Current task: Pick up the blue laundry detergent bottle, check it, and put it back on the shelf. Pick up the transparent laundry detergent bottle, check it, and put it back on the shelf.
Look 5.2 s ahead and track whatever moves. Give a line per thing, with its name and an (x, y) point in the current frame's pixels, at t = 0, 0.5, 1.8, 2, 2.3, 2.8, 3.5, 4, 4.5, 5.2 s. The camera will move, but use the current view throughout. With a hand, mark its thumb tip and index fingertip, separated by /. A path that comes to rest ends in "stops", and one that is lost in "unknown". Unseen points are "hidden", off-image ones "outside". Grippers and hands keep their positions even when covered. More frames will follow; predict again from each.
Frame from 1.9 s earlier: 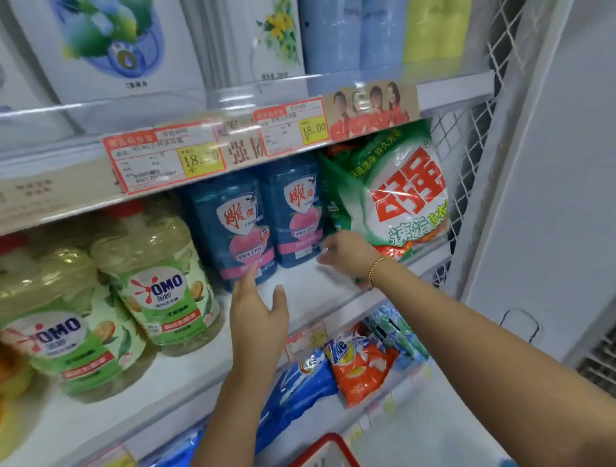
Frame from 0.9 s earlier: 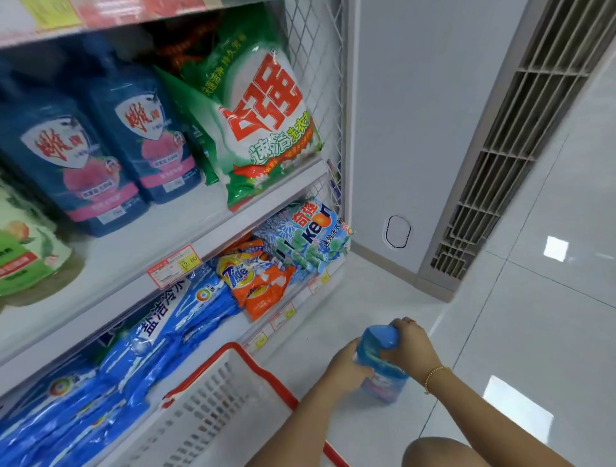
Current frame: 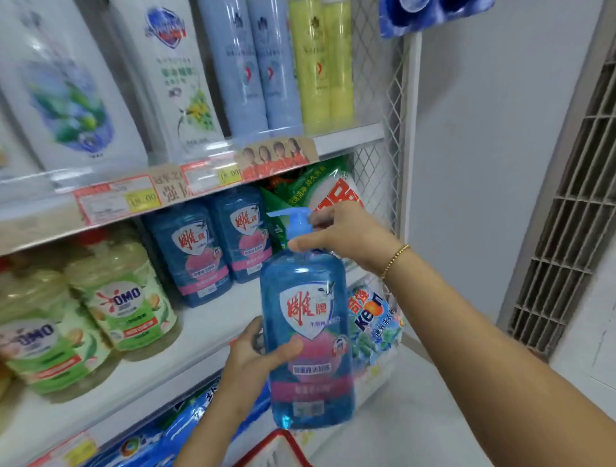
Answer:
blue detergent pump bottle: (306, 332) (260, 261) (261, 245) stops
clear OMO bottle with red pump: (123, 294) (123, 294) (123, 294) (123, 294) (123, 294) (151, 286) (164, 285) (192, 365) (10, 398) outside
left hand: (309, 358)/(292, 321) (264, 255)/(262, 259) (271, 271)/(251, 253) (222, 274)/(206, 250) (157, 332)/(109, 315) (150, 325)/(128, 311) (181, 292)/(165, 294) (211, 435)/(155, 394) outside unknown
right hand: (287, 248)/(297, 233) (288, 255)/(285, 262) (266, 288)/(288, 253) (260, 288)/(268, 269) (184, 332)/(195, 302) (168, 331)/(165, 293) (207, 287)/(217, 266) (202, 409)/(186, 358) outside outside

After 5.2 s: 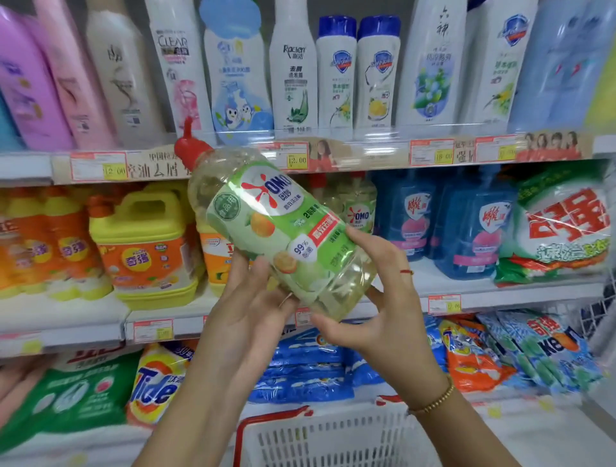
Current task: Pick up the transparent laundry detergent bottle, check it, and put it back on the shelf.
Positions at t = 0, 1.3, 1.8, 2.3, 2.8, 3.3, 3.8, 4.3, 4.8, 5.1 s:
clear OMO bottle with red pump: (281, 229) (294, 253) (338, 334) (421, 385) outside outside outside outside outside hidden
clear OMO bottle with red pump: (325, 197) (325, 197) (325, 197) (325, 197) (325, 197) (325, 197) (325, 197) (325, 197) (325, 197) (318, 233)
left hand: (280, 259)/(275, 218) (255, 263)/(249, 211) (270, 280)/(284, 275) (346, 282)/(360, 287) outside/(601, 353) outside/(598, 398) outside outside (370, 268)/(355, 249) (328, 247)/(303, 232)
right hand: (312, 320)/(340, 232) (325, 344)/(331, 271) (414, 289)/(323, 334) (472, 360)/(394, 375) outside (584, 463)/(604, 409) outside outside (454, 311)/(449, 303) (392, 297)/(390, 283)

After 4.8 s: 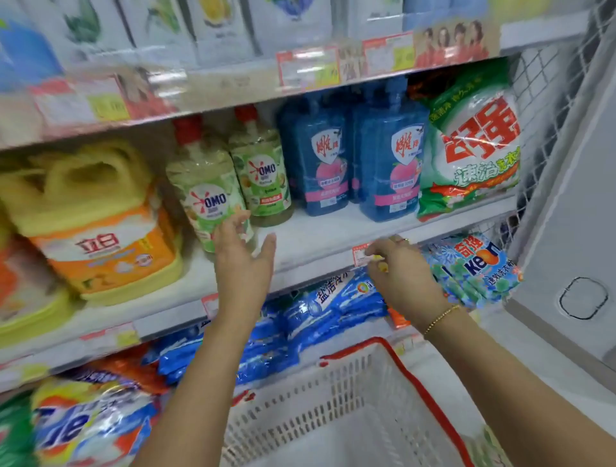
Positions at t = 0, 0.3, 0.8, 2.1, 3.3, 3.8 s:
clear OMO bottle with red pump: (209, 195) (215, 205) (223, 205) (194, 265) (143, 274) (181, 308)
left hand: (271, 234)/(249, 214) (225, 216)/(193, 202) (231, 203)/(204, 200) (199, 279)/(194, 255) (81, 318)/(136, 250) (101, 322)/(158, 241)
right hand: (372, 260)/(368, 252) (310, 257)/(308, 241) (313, 255)/(307, 229) (232, 361)/(230, 274) (186, 374)/(213, 238) (170, 412)/(176, 340)

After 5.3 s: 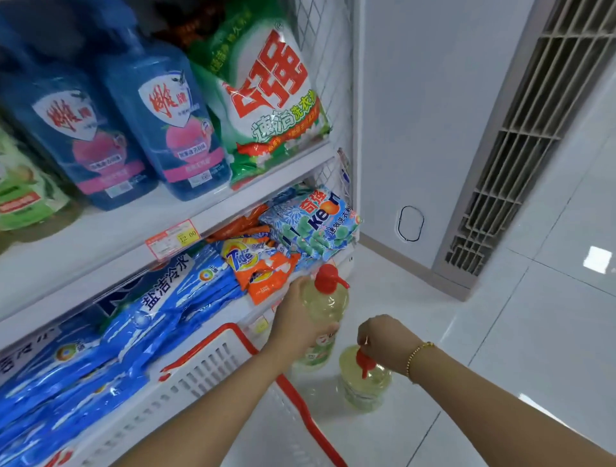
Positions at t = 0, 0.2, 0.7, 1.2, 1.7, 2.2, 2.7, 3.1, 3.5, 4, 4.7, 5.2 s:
clear OMO bottle with red pump: (320, 318) (325, 334) (321, 355) (312, 358) stops
left hand: (341, 325)/(316, 279) (341, 336)/(319, 305) (331, 360)/(312, 325) (278, 300)/(271, 310) outside outside outside outside outside unknown
right hand: (369, 347)/(367, 344) (367, 342)/(367, 345) (363, 341)/(358, 338) (309, 311)/(321, 323) (71, 239)/(102, 233) (67, 246)/(108, 251) (0, 305)/(10, 280) outside outside unknown

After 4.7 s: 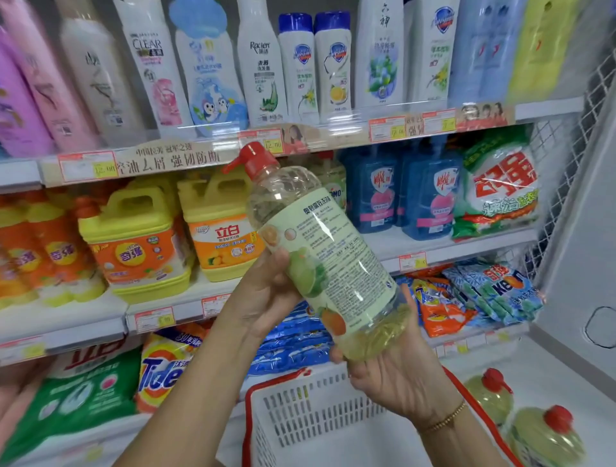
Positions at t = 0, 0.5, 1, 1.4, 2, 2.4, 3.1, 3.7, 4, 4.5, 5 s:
clear OMO bottle with red pump: (325, 258) (310, 251) (372, 296) (433, 283) (506, 292) (491, 339) (479, 361) (474, 356) stops
clear OMO bottle with red pump: (329, 180) (329, 180) (329, 180) (329, 180) (329, 180) (329, 180) (329, 180) (329, 180) (329, 180) (327, 199) (334, 206)
left hand: (293, 261)/(314, 225) (277, 229)/(294, 218) (305, 242)/(327, 247) (389, 231)/(385, 238) (520, 295)/(497, 257) (502, 353)/(487, 313) (483, 375)/(483, 351) (436, 250)/(419, 271) (343, 210)/(324, 203) (339, 210)/(319, 196) (343, 210)/(328, 207)
right hand: (397, 280)/(315, 306) (327, 337)/(349, 249) (435, 255)/(370, 325) (492, 277)/(442, 323) (497, 353)/(503, 349) (493, 376)/(488, 369) (489, 382)/(490, 372) (453, 288)/(462, 299) (377, 237)/(382, 244) (375, 234)/(377, 246) (378, 230)/(377, 228)

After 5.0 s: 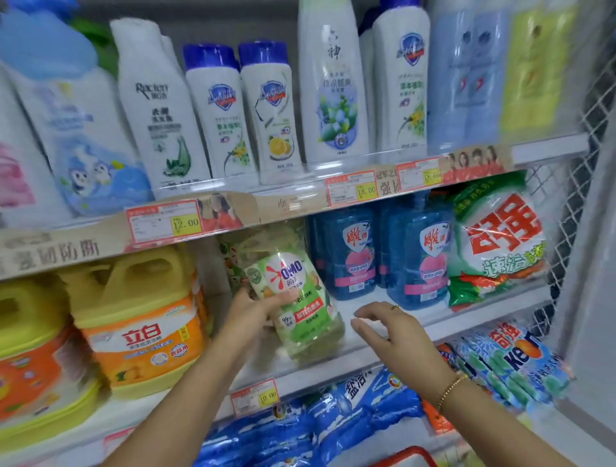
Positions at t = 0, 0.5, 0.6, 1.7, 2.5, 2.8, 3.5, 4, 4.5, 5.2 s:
clear OMO bottle with red pump: (291, 289) (326, 395) (329, 408) (205, 404) (232, 378) (266, 448) (492, 442) outside outside outside
left hand: (301, 296)/(286, 285) outside/(297, 394) outside/(289, 412) outside/(189, 358) (25, 455)/(177, 329) (30, 466)/(180, 348) (475, 401)/(476, 395) outside outside outside
right hand: (352, 320)/(351, 313) outside/(335, 402) outside/(320, 412) outside outside/(255, 423) outside outside outside outside outside

